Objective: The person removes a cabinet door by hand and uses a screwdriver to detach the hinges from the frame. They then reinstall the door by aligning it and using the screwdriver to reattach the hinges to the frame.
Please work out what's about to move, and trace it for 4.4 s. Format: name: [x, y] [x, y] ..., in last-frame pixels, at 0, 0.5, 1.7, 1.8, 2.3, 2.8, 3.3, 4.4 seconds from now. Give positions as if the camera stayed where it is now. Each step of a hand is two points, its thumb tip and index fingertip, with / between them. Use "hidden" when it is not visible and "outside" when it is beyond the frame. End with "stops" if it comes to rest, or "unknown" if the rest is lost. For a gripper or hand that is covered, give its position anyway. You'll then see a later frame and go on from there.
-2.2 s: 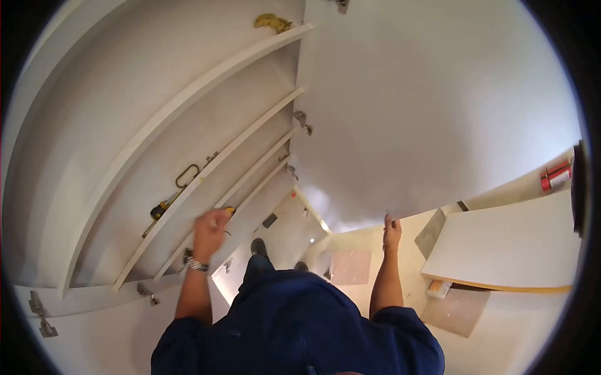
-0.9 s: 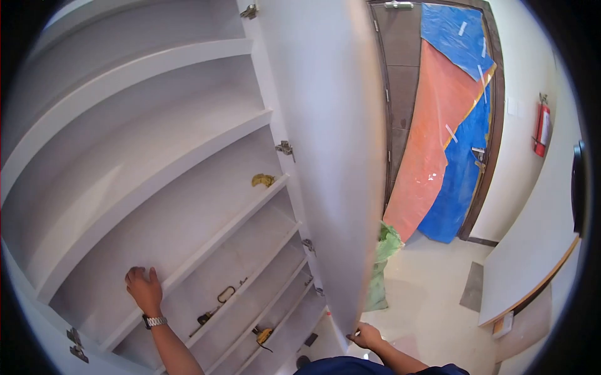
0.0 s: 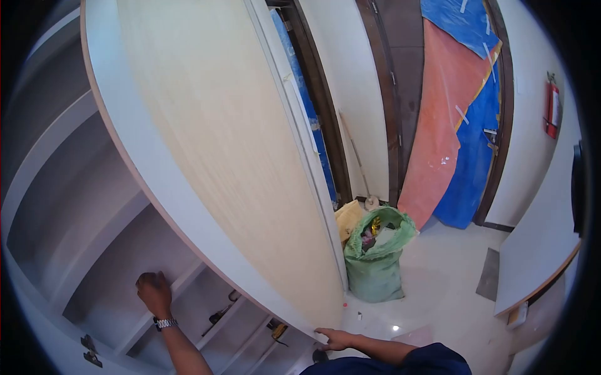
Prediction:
tall cabinet door: [230, 164] [220, 167] [259, 270] stops
left hand: [160, 275]/[155, 277] [160, 275]/[155, 277] [163, 272]/[155, 273] [163, 270]/[156, 272] [163, 271]/[153, 271] [162, 270]/[150, 270] [163, 271]/[155, 273] [206, 316]/[204, 313]
right hand: [320, 349]/[317, 331] [309, 347]/[303, 327] [384, 346]/[386, 347] [383, 338]/[387, 339] [385, 342]/[391, 344] [376, 341]/[382, 342] [377, 341]/[383, 346] [353, 355]/[357, 361]

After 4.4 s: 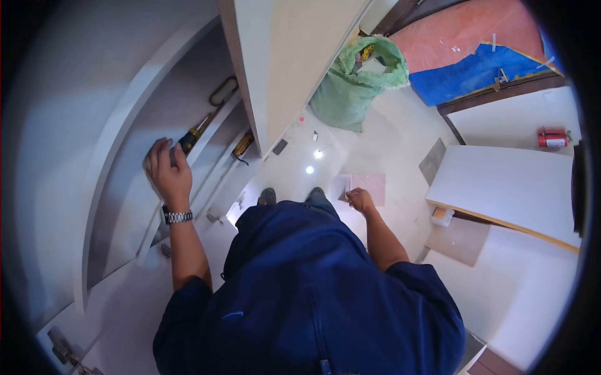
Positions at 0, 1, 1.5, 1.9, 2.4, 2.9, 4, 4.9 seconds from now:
tall cabinet door: [286, 56] outside hidden outside outside outside [298, 3] [369, 21]
left hand: [177, 146]/[171, 141] [185, 152]/[172, 148] [183, 157]/[173, 148] [184, 158]/[170, 154] [184, 156]/[171, 152] [184, 150]/[172, 146] [190, 146]/[176, 142] [191, 147]/[178, 143]
right hand: [348, 192]/[349, 199] [229, 122]/[282, 65] [233, 99]/[281, 52] [242, 96]/[282, 50] [246, 97]/[284, 50] [241, 92]/[284, 49] [246, 94]/[283, 49] [327, 135]/[375, 98]

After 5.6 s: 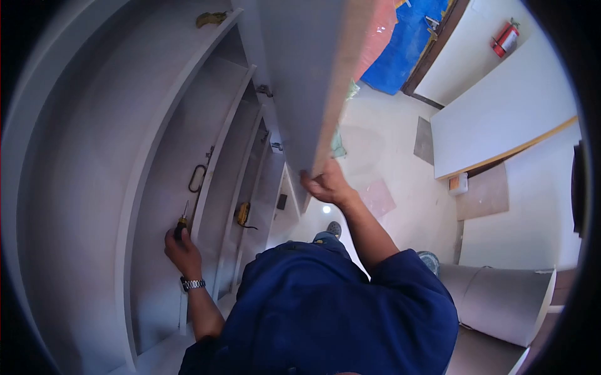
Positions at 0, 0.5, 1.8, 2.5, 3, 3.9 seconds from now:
tall cabinet door: [310, 84] [343, 81] [355, 31] outside outside outside
yellow and black screwdriver: [181, 225] [179, 225] [269, 155] outside outside hidden
left hand: [184, 230]/[175, 230] [183, 231]/[173, 231] [264, 161]/[268, 154] outside outside outside
right hand: [307, 178]/[304, 145] [360, 147]/[364, 137] [396, 76]/[399, 75] [394, 68]/[398, 66] stops

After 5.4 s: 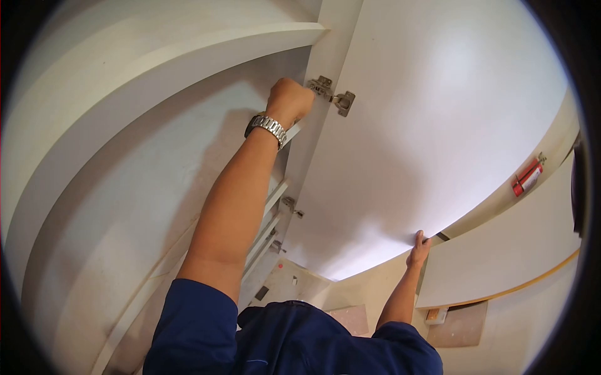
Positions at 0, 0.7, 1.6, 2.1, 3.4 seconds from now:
tall cabinet door: [421, 141] [434, 111] [435, 110] [434, 110] [424, 109]
left hand: [312, 93]/[299, 103] [301, 92]/[294, 85] [304, 98]/[302, 102] [306, 98]/[303, 102] unknown

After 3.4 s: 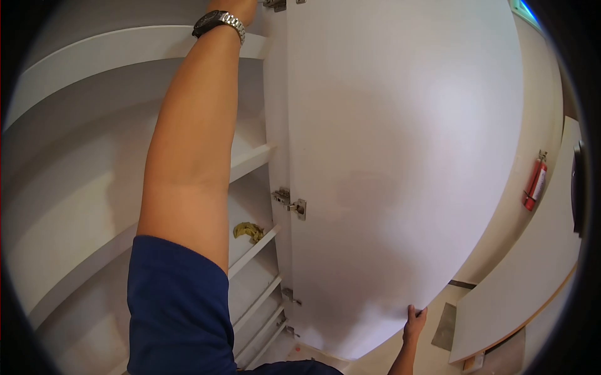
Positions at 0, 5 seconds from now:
tall cabinet door: [394, 183] [378, 180]

